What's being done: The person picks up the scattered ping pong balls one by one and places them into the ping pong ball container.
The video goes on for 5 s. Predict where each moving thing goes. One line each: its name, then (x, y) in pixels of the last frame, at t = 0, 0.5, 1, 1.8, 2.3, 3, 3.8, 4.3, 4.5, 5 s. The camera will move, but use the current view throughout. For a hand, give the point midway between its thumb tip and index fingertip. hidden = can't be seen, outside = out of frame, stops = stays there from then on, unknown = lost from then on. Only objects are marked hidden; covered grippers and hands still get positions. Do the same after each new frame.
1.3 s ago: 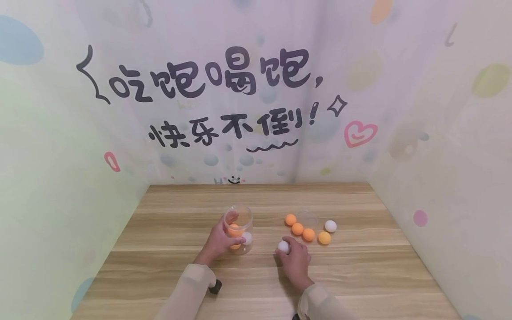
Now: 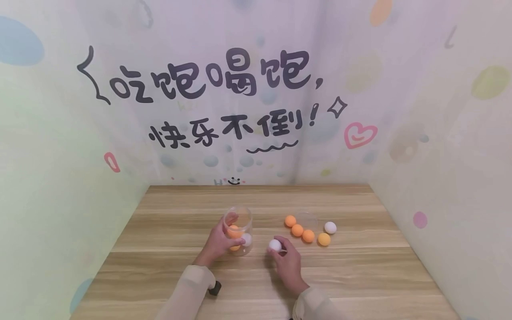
white ping pong ball: (274, 245) (272, 242) (268, 237) (264, 231) (260, 228) (257, 225) (252, 217) (247, 216) stops
right hand: (271, 244) (267, 241) (264, 235) (260, 229) (257, 226) (253, 222) (249, 215) (245, 215) stops

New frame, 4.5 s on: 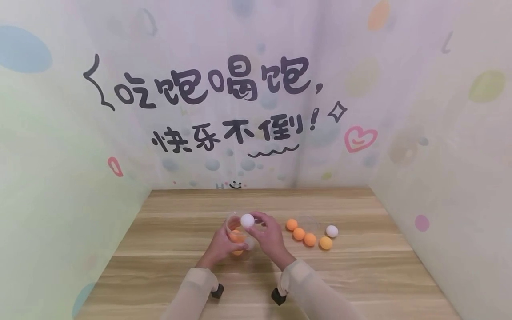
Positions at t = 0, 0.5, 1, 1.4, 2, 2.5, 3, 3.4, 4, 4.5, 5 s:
white ping pong ball: (247, 220) (247, 220) (243, 240) stops
right hand: (246, 219) (247, 220) (252, 223) (254, 225) (258, 230) (266, 231) (271, 230) (275, 231) (278, 231) stops

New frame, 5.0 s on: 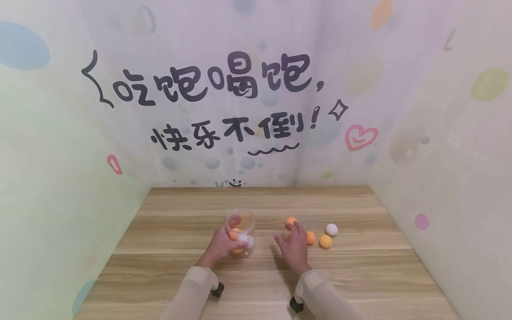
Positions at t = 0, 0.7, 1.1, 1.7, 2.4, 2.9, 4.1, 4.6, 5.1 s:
orange ping pong ball: hidden (291, 236) (287, 238) (284, 240) (282, 242) (280, 243) (277, 240) (274, 237) (272, 236)
right hand: (280, 231) (281, 233) (282, 235) (282, 236) (277, 239) (275, 240) (273, 238) (269, 235) (268, 234)

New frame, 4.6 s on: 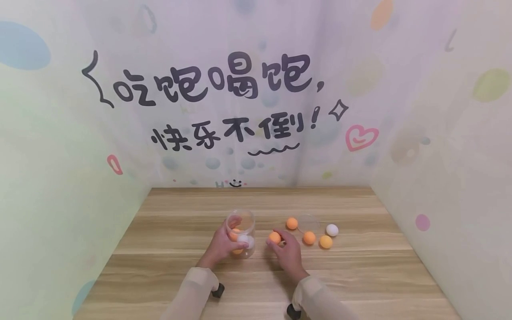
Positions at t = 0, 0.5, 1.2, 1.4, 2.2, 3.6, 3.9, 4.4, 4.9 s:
orange ping pong ball: (274, 237) (273, 236) (271, 233) (268, 231) (266, 228) (254, 218) (250, 217) stops
right hand: (270, 235) (268, 234) (266, 230) (263, 229) (261, 225) (253, 217) (249, 216) stops

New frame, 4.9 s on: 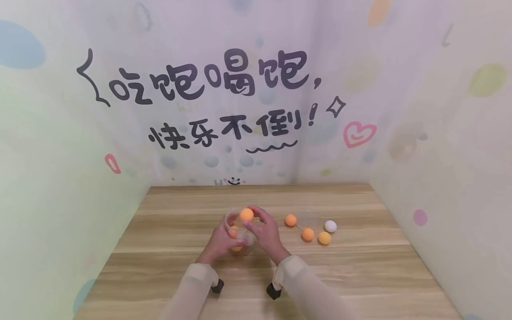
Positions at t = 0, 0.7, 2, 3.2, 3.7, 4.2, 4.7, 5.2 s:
right hand: (245, 214) (246, 214) (249, 215) (253, 228) (256, 228) (258, 229) (259, 230) (262, 230)

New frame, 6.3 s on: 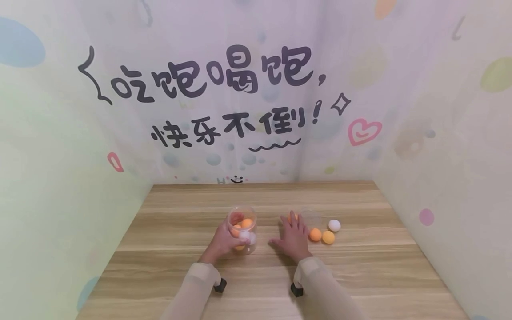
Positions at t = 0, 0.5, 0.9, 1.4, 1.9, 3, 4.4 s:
orange ping pong ball: hidden (293, 219) (290, 221) (287, 224) (283, 228) (280, 233) (277, 235)

